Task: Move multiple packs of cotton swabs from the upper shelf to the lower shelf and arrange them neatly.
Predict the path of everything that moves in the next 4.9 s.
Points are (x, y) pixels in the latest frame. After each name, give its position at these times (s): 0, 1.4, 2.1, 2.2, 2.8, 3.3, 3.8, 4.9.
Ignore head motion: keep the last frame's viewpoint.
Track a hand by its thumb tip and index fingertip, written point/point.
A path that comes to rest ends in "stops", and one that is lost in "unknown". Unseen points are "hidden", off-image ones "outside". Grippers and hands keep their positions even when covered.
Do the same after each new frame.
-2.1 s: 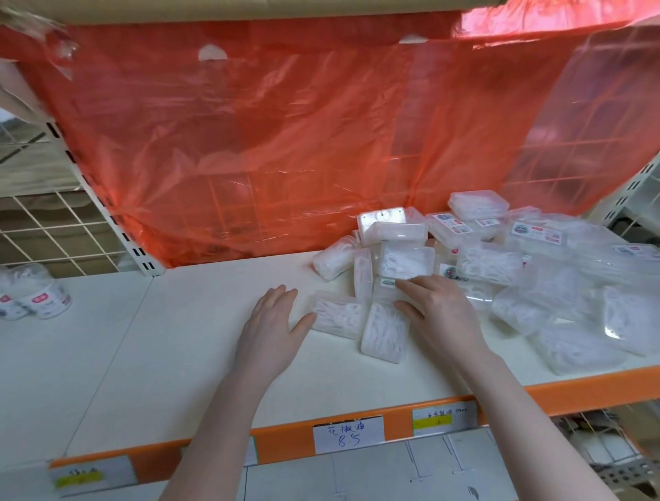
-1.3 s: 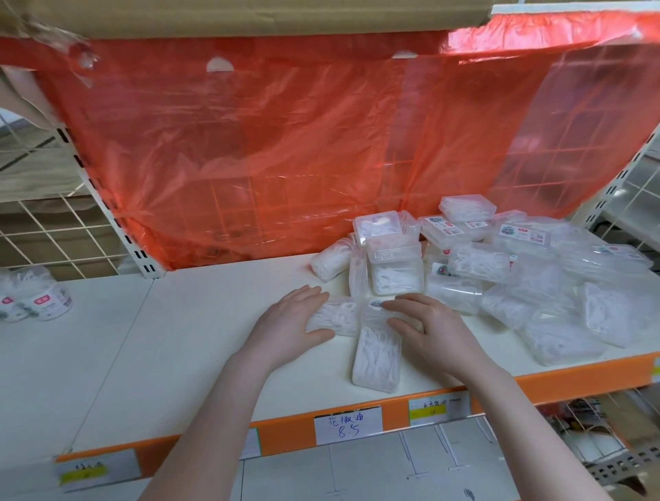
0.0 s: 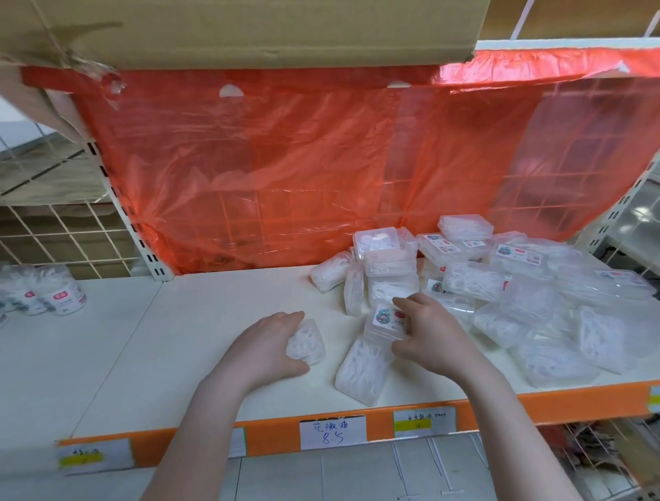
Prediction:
clear flat box of swabs: (304, 343) outside outside outside outside outside outside outside
clear flat box of swabs: (388, 321) outside outside outside outside outside outside outside
left hand: (310, 357)/(309, 301) outside outside outside outside outside outside outside
right hand: (393, 338)/(392, 295) outside outside outside outside outside outside outside

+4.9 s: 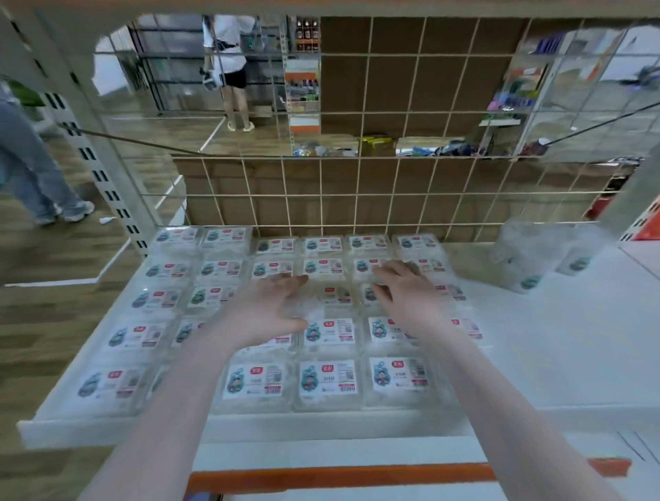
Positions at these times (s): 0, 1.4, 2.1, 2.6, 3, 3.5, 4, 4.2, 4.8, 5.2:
clear flat box of swabs: (307, 300) (297, 267) (289, 233) (277, 235) (282, 235) (280, 238) hidden hidden hidden hidden
left hand: (310, 318)/(309, 267) (291, 286)/(303, 242) (285, 246)/(295, 215) (274, 254)/(286, 221) (281, 247)/(287, 219) (349, 279)/(339, 254) (532, 349)/(512, 305) (652, 385)/(626, 329) outside outside
right hand: (373, 280)/(371, 267) (374, 279)/(372, 266) (373, 279)/(371, 266) (374, 280)/(372, 268) (385, 275)/(383, 260) (500, 326)/(511, 313) outside outside outside outside

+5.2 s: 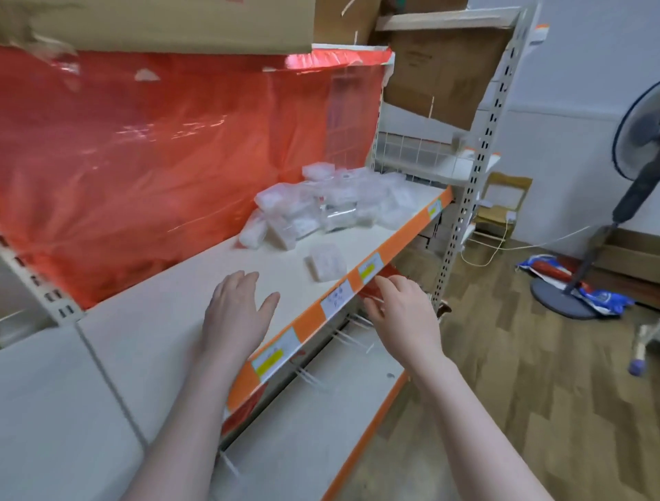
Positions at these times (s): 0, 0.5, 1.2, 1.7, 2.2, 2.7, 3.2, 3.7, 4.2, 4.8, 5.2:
clear flat box of swabs: (327, 262) (327, 262) (327, 262) (324, 254) (323, 259) (310, 272) (251, 384) outside hidden hidden hidden
clear flat box of swabs: hidden (343, 192) (343, 192) (338, 193) (342, 192) (345, 227) (300, 291) outside outside hidden hidden
left hand: (272, 290)/(254, 271) (312, 236)/(292, 229) (337, 234)/(304, 236) (339, 251)/(305, 249) (334, 261)/(312, 257) (324, 273)/(290, 257) (279, 376)/(223, 369) outside unknown
right hand: (369, 300)/(376, 293) (375, 231)/(379, 223) (349, 195)/(346, 183) (343, 198)/(338, 185) (352, 197)/(342, 182) (350, 232)/(334, 214) (310, 293)/(286, 273) outside outside unknown

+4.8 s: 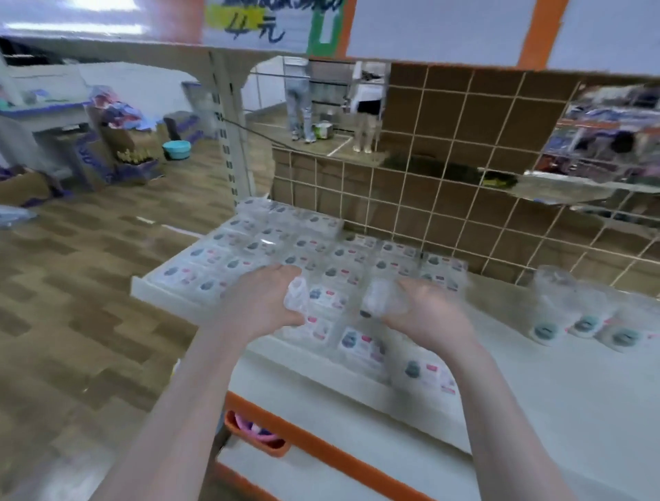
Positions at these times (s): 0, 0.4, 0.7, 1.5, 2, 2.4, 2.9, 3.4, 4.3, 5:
clear flat box of swabs: (296, 294) (275, 259) (287, 259) (288, 256) (284, 256) (286, 256) (287, 258) (288, 259) (317, 261) (362, 278)
clear flat box of swabs: (383, 296) (339, 266) (343, 258) (356, 249) (366, 243) (366, 243) (360, 236) (354, 230) stops
left hand: (308, 314)/(302, 262) (276, 274)/(286, 242) (291, 269)/(295, 246) (299, 269)/(299, 243) (298, 265)/(301, 231) (297, 267)/(301, 236) (298, 271)/(301, 238) (297, 272)/(301, 240) (326, 274)/(333, 238) (370, 296)/(378, 277)
right hand: (384, 308)/(393, 283) (343, 278)/(357, 260) (343, 271)/(358, 254) (351, 251)/(362, 240) (371, 234)/(374, 226) (354, 255)/(372, 233) (354, 249)/(365, 227) (352, 241)/(356, 223) (408, 272)/(414, 267) (430, 289)/(434, 279)

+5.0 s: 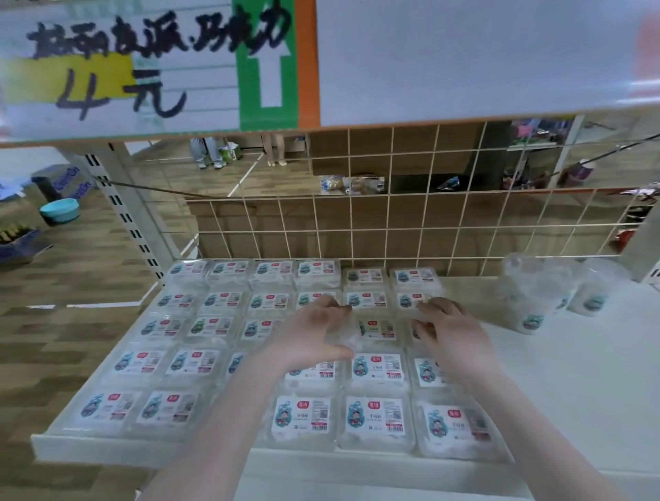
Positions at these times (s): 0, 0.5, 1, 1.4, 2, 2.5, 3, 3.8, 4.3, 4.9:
clear flat box of swabs: (343, 329) (352, 321) (359, 311) (356, 323) (349, 335) (347, 345) (374, 284) (372, 268) stops
left hand: (359, 348)/(358, 319) (371, 299)/(374, 292) (372, 320)/(362, 287) (374, 316)/(356, 301) (359, 352)/(346, 309) (345, 361)/(368, 315) (384, 305)/(376, 270) (379, 283)/(367, 257) (370, 281)/(362, 253) (359, 285)/(359, 266)
right hand: (415, 315)/(414, 300) (416, 315)/(415, 297) (416, 315)/(415, 296) (417, 316)/(417, 298) (418, 316)/(416, 299) (417, 317)/(416, 299) (417, 316)/(416, 297) (419, 315)/(418, 296) (419, 317)/(418, 300) (456, 330)/(467, 333)

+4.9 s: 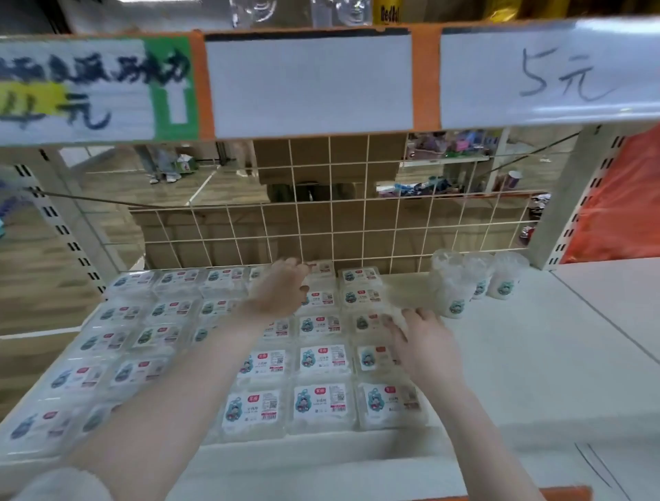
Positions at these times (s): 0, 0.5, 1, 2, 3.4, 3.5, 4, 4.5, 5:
left hand: (307, 285)/(307, 267) (337, 350)/(340, 326) (564, 411)/(556, 367) outside outside outside outside outside outside
right hand: (392, 318)/(403, 321) (504, 448)/(522, 439) outside outside outside outside outside outside outside

